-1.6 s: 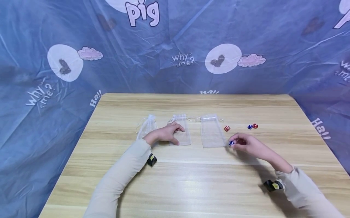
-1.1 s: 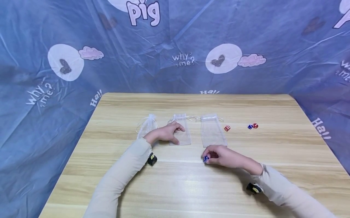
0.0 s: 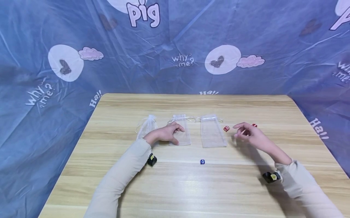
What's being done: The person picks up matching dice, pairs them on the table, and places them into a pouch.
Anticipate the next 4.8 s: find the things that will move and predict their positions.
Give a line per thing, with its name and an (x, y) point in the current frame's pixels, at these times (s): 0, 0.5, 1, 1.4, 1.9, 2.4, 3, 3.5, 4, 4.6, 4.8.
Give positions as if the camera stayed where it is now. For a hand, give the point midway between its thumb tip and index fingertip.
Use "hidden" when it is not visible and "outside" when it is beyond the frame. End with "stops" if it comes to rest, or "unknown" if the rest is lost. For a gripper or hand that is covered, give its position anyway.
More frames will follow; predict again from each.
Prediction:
blue die: (249, 127) (249, 127) (249, 127) (249, 127) (242, 132) (220, 147) (209, 161) stops
left hand: (184, 139) (185, 139) (185, 139) (185, 139) (185, 139) (185, 139) (185, 139) (185, 139) (183, 132) (176, 127) (175, 128)
right hand: (240, 133) (254, 127) (254, 128) (253, 128) (246, 134) (224, 151) (212, 164) (212, 162) (206, 138) (190, 127) (189, 127)

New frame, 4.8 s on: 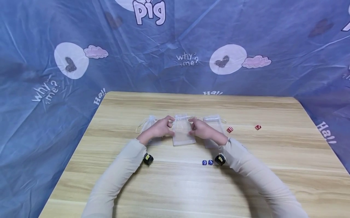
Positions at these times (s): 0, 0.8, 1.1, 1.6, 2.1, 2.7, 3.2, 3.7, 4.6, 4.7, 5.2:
left hand: (178, 127) (179, 120) (180, 121) (182, 127) (187, 131) (190, 132) (190, 133) (190, 133) stops
right hand: (192, 127) (194, 122) (194, 119) (196, 123) (196, 128) (194, 127) (195, 127) (196, 129) (196, 137) (196, 138) (199, 139)

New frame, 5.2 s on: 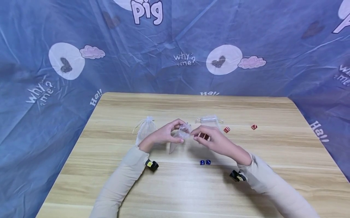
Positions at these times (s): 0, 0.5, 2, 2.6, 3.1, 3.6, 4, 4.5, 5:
blue die: (202, 162) (202, 162) (202, 162) (202, 162) (202, 162) (193, 132) (180, 125) hidden hidden
right hand: (197, 139) (210, 159) (187, 129) (205, 156) (204, 165) (196, 135) (183, 126) (189, 126) (188, 132)

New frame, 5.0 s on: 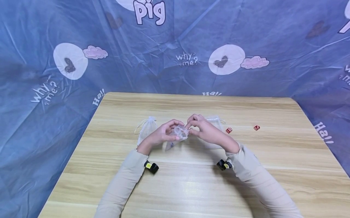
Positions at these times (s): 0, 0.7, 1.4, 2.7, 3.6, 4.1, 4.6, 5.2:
sheer white drawstring pouch: (178, 135) (180, 134) (186, 138) (188, 128) stops
left hand: (184, 133) (177, 125) (164, 122) (178, 135) (194, 120) (210, 122) (218, 133) (217, 139)
right hand: (190, 132) (195, 130) (204, 129) (192, 134) (228, 123) (233, 127) (233, 131) (232, 131)

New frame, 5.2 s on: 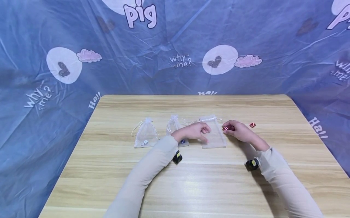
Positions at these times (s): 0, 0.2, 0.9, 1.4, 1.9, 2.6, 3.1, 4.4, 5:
red die: (225, 128) (226, 129) (219, 147) (214, 166) stops
red die: (252, 125) (252, 125) (252, 125) (252, 125) (252, 125) (252, 125) (253, 125) (228, 156) (220, 167)
right hand: (228, 130) (228, 131) (223, 149) (217, 170) (225, 154) (259, 127) (257, 126) (232, 160) (224, 171)

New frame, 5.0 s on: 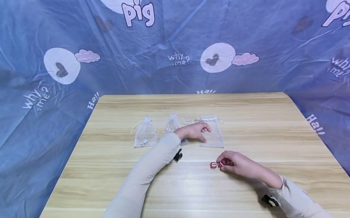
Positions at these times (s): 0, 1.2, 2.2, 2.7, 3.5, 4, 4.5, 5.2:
left hand: (212, 138) (209, 124) (206, 123) (206, 118) (211, 125) (216, 129) (219, 130) (219, 131)
right hand: (224, 168) (227, 126) (220, 122) (225, 116) (226, 122) (224, 126) (225, 126) (229, 142)

